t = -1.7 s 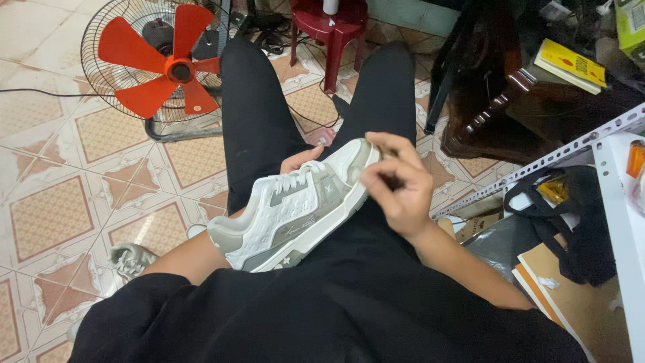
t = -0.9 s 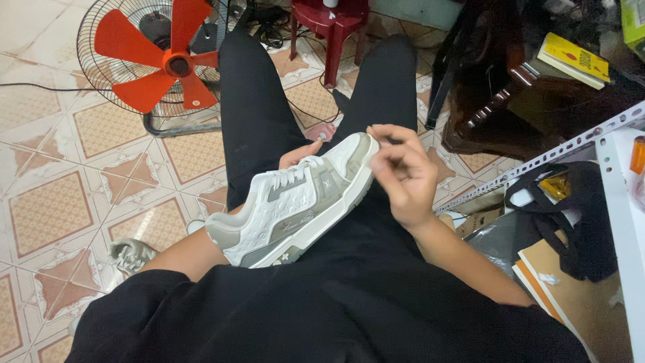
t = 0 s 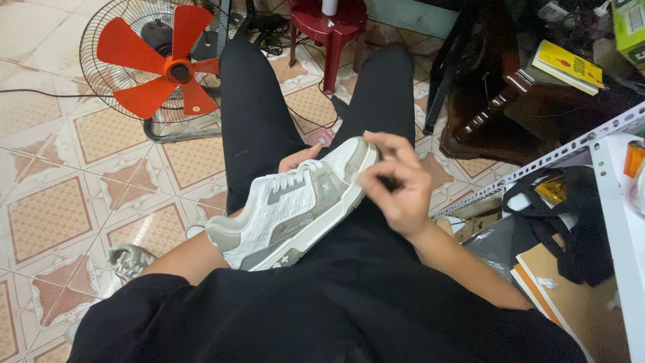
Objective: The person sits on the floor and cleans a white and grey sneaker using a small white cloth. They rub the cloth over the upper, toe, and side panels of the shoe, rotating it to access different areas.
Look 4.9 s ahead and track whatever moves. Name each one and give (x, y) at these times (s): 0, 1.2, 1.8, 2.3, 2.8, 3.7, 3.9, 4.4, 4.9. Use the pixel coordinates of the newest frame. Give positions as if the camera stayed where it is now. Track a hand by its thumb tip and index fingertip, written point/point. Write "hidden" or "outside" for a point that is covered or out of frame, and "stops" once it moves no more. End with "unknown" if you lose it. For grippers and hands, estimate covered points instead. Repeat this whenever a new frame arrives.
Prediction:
small white cloth: (358, 179) (360, 172) (365, 165) (361, 170) (357, 175) (358, 173) (348, 192) stops
right hand: (361, 178)/(364, 178) (365, 167)/(362, 173) (367, 163)/(368, 166) (366, 167)/(366, 169) (360, 175)/(361, 175) (360, 172)/(362, 173) (350, 191)/(356, 190) stops

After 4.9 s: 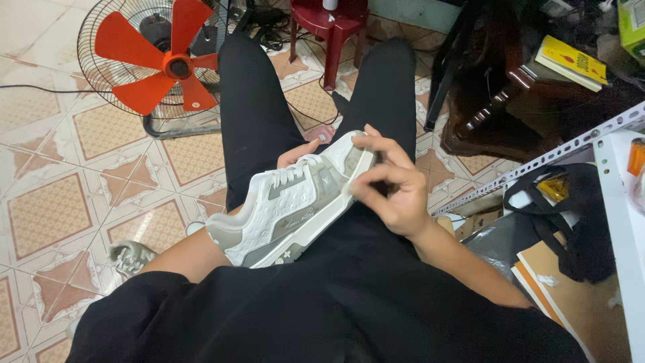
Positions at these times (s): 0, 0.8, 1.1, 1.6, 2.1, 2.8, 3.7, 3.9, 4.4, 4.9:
white and grey sneaker: (292, 203) (288, 186) (300, 170) (299, 177) (302, 179) (303, 178) (305, 178) (307, 179) (307, 178) (316, 184)
small white cloth: (348, 189) (393, 148) (369, 158) (356, 165) (351, 169) (336, 194) (330, 205) (326, 226) (341, 179) (361, 159)
left hand: (320, 166)/(328, 149) (305, 139)/(302, 129) (289, 139)/(284, 123) (283, 126)/(280, 148) (287, 125)/(291, 143) (286, 127)/(284, 148) (289, 129)/(285, 148) (298, 145)/(294, 136) (291, 121)/(300, 144) (297, 107)/(310, 131)
right hand: (351, 187)/(355, 186) (403, 150)/(403, 149) (376, 158)/(379, 159) (360, 166)/(367, 167) (355, 169)/(360, 170) (337, 196)/(340, 192) (331, 201)/(334, 200) (331, 226)/(329, 223) (346, 178)/(347, 176) (363, 157)/(364, 156)

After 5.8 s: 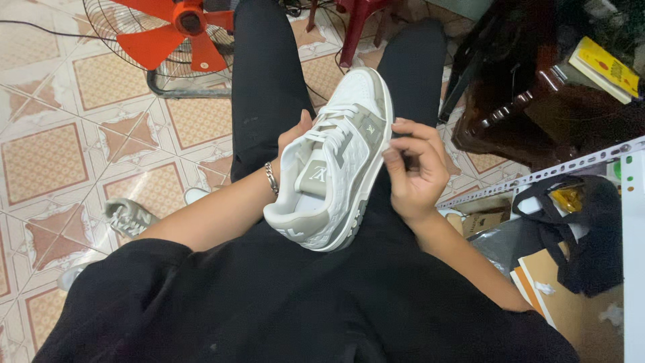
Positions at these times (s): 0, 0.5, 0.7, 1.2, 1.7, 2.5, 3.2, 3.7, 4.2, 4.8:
small white cloth: (386, 146) (395, 136) (393, 141) stops
left hand: (280, 135)/(302, 157) (317, 102)/(345, 129) (322, 104)/(351, 131) (326, 109)/(354, 137) (327, 107)/(354, 137) (325, 108)/(351, 130) (327, 111)/(347, 133) (328, 111)/(351, 136) (327, 108)/(350, 132) (329, 112)/(353, 128)
right hand: (386, 147)/(392, 145) (400, 137)/(398, 136) (393, 140)/(394, 141) stops

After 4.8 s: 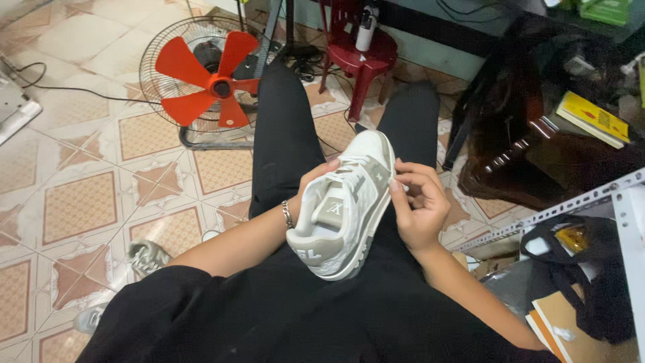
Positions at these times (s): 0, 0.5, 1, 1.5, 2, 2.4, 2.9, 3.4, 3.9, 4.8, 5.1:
small white cloth: (392, 180) (390, 182) (393, 175) (392, 176) (391, 183) (390, 181) (390, 179) (390, 184) (380, 195) (375, 197) (383, 189)
right hand: (394, 180)/(396, 180) (392, 181)/(394, 181) (395, 176)/(396, 176) (395, 177)/(396, 177) (390, 181)/(393, 183) (390, 180)/(393, 182) (392, 179)/(393, 181) (390, 182)/(393, 184) (379, 193)/(384, 193) (375, 196)/(381, 195) (383, 188)/(385, 189)

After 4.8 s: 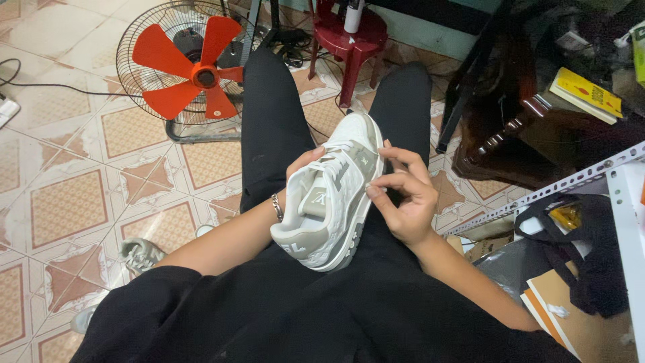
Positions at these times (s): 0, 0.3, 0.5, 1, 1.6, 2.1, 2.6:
small white cloth: (368, 186) (375, 177) (369, 183) (371, 182) (378, 172) (403, 158) (396, 158)
left hand: (326, 142)/(346, 163) (328, 140)/(348, 161) (327, 144)/(347, 164) (326, 145)/(344, 163) (328, 144)/(348, 164) (328, 143)/(348, 162) (314, 144)/(317, 164)
right hand: (367, 185)/(373, 184) (375, 176)/(378, 177) (370, 181)/(373, 181) (371, 181)/(376, 182) (379, 171)/(380, 171) (408, 158)/(405, 159) (396, 159)/(403, 160)

